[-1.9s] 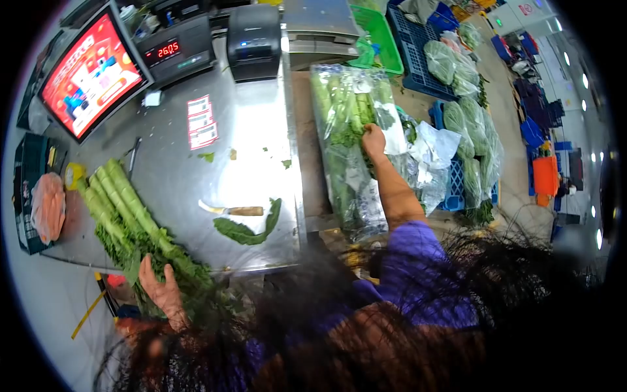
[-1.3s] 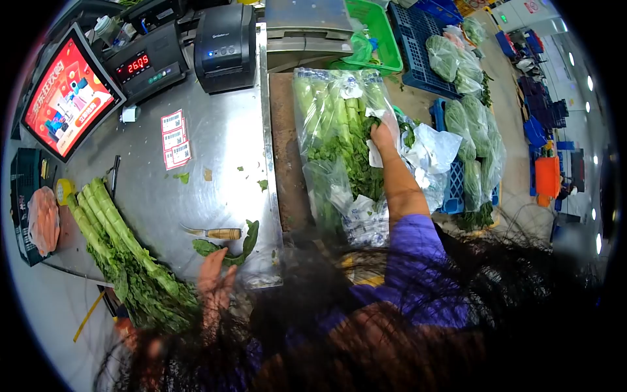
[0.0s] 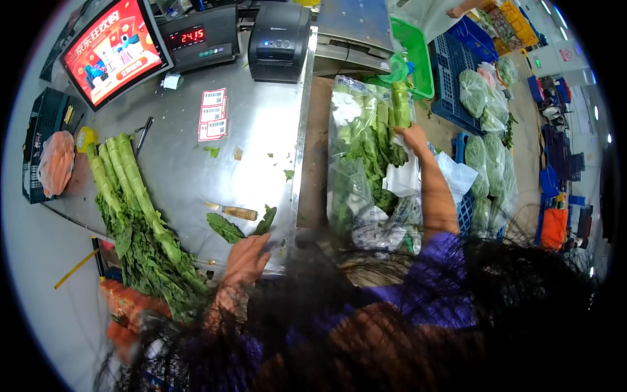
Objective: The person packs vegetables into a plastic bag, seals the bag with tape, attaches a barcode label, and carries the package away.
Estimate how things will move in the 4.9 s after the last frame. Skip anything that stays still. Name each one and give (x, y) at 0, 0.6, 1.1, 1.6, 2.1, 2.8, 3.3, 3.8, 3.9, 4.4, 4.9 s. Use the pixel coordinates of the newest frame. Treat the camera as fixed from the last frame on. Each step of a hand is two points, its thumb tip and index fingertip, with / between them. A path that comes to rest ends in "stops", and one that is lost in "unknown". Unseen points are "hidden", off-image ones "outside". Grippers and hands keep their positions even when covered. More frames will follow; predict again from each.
leafy celtuce stalk: (402, 127) (451, 115) (515, 137) (475, 185) (515, 198) (375, 186) (96, 241) (111, 212) (109, 210) stops
long curved dark green leaf: (238, 235) (238, 235) (238, 235) (238, 235) (238, 235) (238, 235) (238, 235) (254, 233) (258, 234) (380, 244) hidden
white paper sheet: (400, 178) (400, 178) (400, 178) (400, 178) (400, 178) (400, 178) (400, 178) (400, 178) (400, 178) (400, 178) (416, 175)
left hand: (267, 256)/(267, 234) (298, 244)/(306, 225) (459, 187)/(449, 102) (471, 211)/(466, 179) (502, 233)/(504, 201) (382, 223)/(354, 179) (102, 240)/(93, 235) (122, 228)/(118, 224) (125, 239)/(121, 235) (115, 243)/(110, 239) (188, 202)/(185, 188)
right hand: (396, 128)/(403, 126) (447, 111)/(445, 104) (576, 138)/(550, 72) (477, 188)/(463, 181) (464, 242)/(465, 224) (356, 266)/(359, 226) (244, 250)/(246, 235) (242, 246)/(238, 237) (242, 247)/(239, 240) (368, 254)/(377, 246) (402, 190)/(418, 174)

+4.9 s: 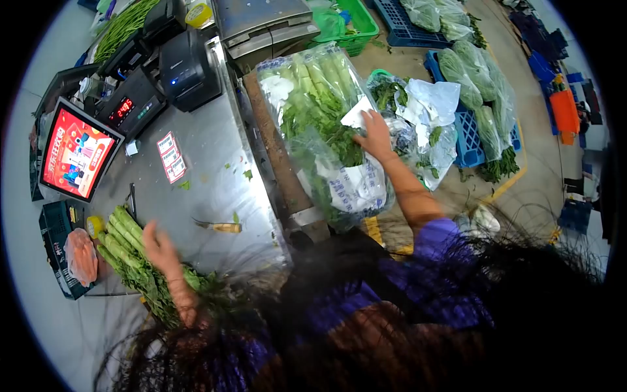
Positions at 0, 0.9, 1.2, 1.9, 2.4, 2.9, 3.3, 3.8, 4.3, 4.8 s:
white paper sheet: (359, 114) (460, 134) (460, 128) (384, 185) (401, 173) (505, 180) (419, 129) stops
handful of loose green leaves: hidden (315, 162) (315, 174) (280, 164) (408, 184) (401, 96) (381, 101) stops
left hand: (161, 233)/(154, 223) (354, 180)/(352, 163) (356, 199)/(349, 179) (318, 176)/(310, 168) (419, 192)/(428, 178) (453, 129)/(448, 113) (413, 158)/(407, 133) (303, 233)/(301, 220) (265, 261)/(262, 250) (291, 253)/(290, 241)
right hand: (356, 135)/(363, 112) (467, 124)/(464, 122) (467, 117)/(463, 115) (389, 173)/(374, 167) (433, 171)/(420, 163) (513, 177)/(510, 165) (427, 167)/(434, 157) (391, 175)/(393, 166) (321, 173)/(318, 161) (320, 180)/(318, 176)

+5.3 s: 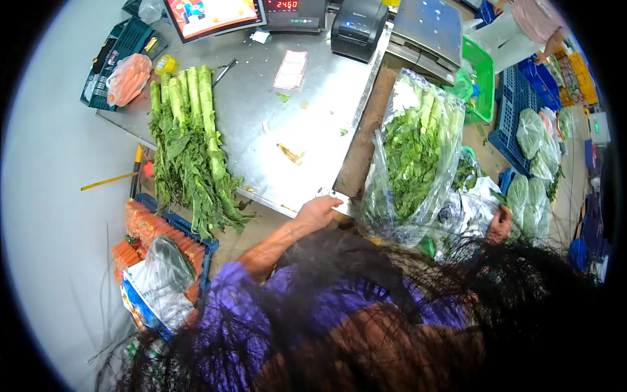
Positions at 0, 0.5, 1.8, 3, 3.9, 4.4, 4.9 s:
leafy celtuce stalk: (180, 121) (180, 121) (180, 121) (180, 128) (154, 115) (171, 119) (168, 117)
left hand: (336, 213)/(340, 203) (309, 213)/(312, 201) (289, 110)/(291, 99) (188, 136)/(169, 129) (153, 124)/(145, 114) (171, 124)/(163, 114) (211, 147)/(204, 128)
right hand: (498, 211)/(502, 206) (452, 198)/(452, 198) (336, 171)/(333, 168) (393, 214)/(396, 207) (330, 195)/(333, 186) (324, 209)/(326, 198) (310, 208)/(314, 199)

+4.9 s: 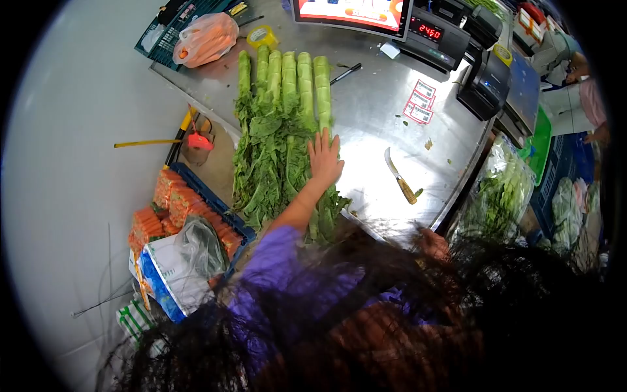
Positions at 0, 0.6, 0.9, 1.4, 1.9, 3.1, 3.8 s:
left hand: (339, 158)/(335, 135) (338, 157)/(334, 133) (339, 158)/(335, 134) (309, 98)/(305, 91) (309, 73)/(303, 65) (290, 66)/(286, 68) (339, 130)/(318, 102)
right hand: (419, 242)/(422, 233) (419, 247)/(421, 238) (422, 236)/(425, 224) (417, 217)/(434, 191) (419, 216)/(434, 190) (415, 216)/(431, 189) (419, 218)/(434, 194)

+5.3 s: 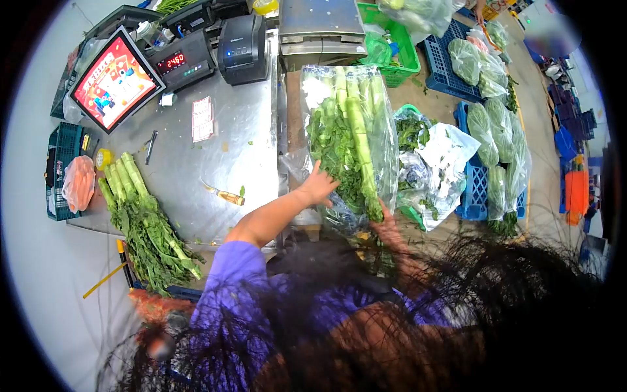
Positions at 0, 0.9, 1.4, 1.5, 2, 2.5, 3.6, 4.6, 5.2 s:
long leafy celtuce stalk: (361, 142) (342, 147) (340, 140) (343, 137) (338, 134) (349, 146) (351, 149) (349, 140) (347, 139)
left hand: (330, 206)/(337, 182) (328, 208)/(331, 209) (343, 221)/(344, 216) (344, 222)/(344, 218) (349, 219)/(354, 215) (361, 210)/(362, 209) (363, 216)/(363, 213) (362, 214)/(374, 207) (372, 193)/(374, 191)
right hand: (370, 223)/(377, 197) (337, 179)/(357, 157) (351, 208)/(361, 191) (348, 203)/(359, 187) (337, 199)/(349, 190) (365, 212)/(364, 195) (371, 213)/(369, 198) (374, 223)/(381, 195) (369, 254)/(369, 221)

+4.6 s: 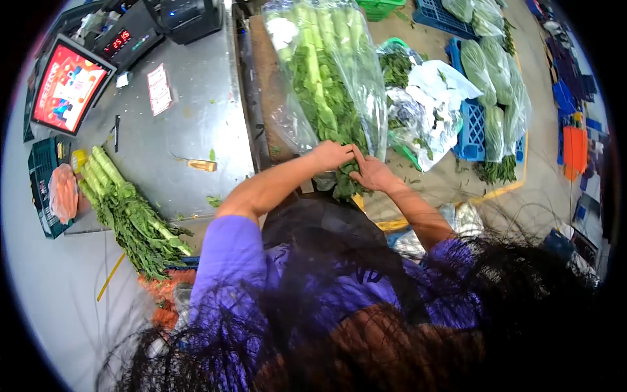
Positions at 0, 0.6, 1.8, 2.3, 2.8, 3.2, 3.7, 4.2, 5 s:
long leafy celtuce stalk: (317, 83) (314, 84) (295, 68) (292, 65) (307, 60) (295, 54) stops
large clear plastic bag of celtuce: (325, 83) (324, 90) (310, 83) (311, 76) (299, 69) (298, 66) (302, 70) (296, 67) (296, 67)
left hand: (339, 163)/(351, 155) (348, 139)/(350, 136) (278, 130)/(258, 129) (282, 122)/(268, 125) (294, 82)/(293, 85) (317, 79)/(316, 70) (322, 103)/(312, 77) (263, 51)/(262, 43) (270, 62)/(272, 57)
right hand: (352, 173)/(357, 143) (349, 208)/(346, 172) (339, 151)/(335, 133) (297, 88)/(304, 63) (307, 78)/(318, 53) (305, 78)/(311, 59) (327, 76)/(329, 68) (318, 66)/(316, 65) (285, 96)/(287, 75)

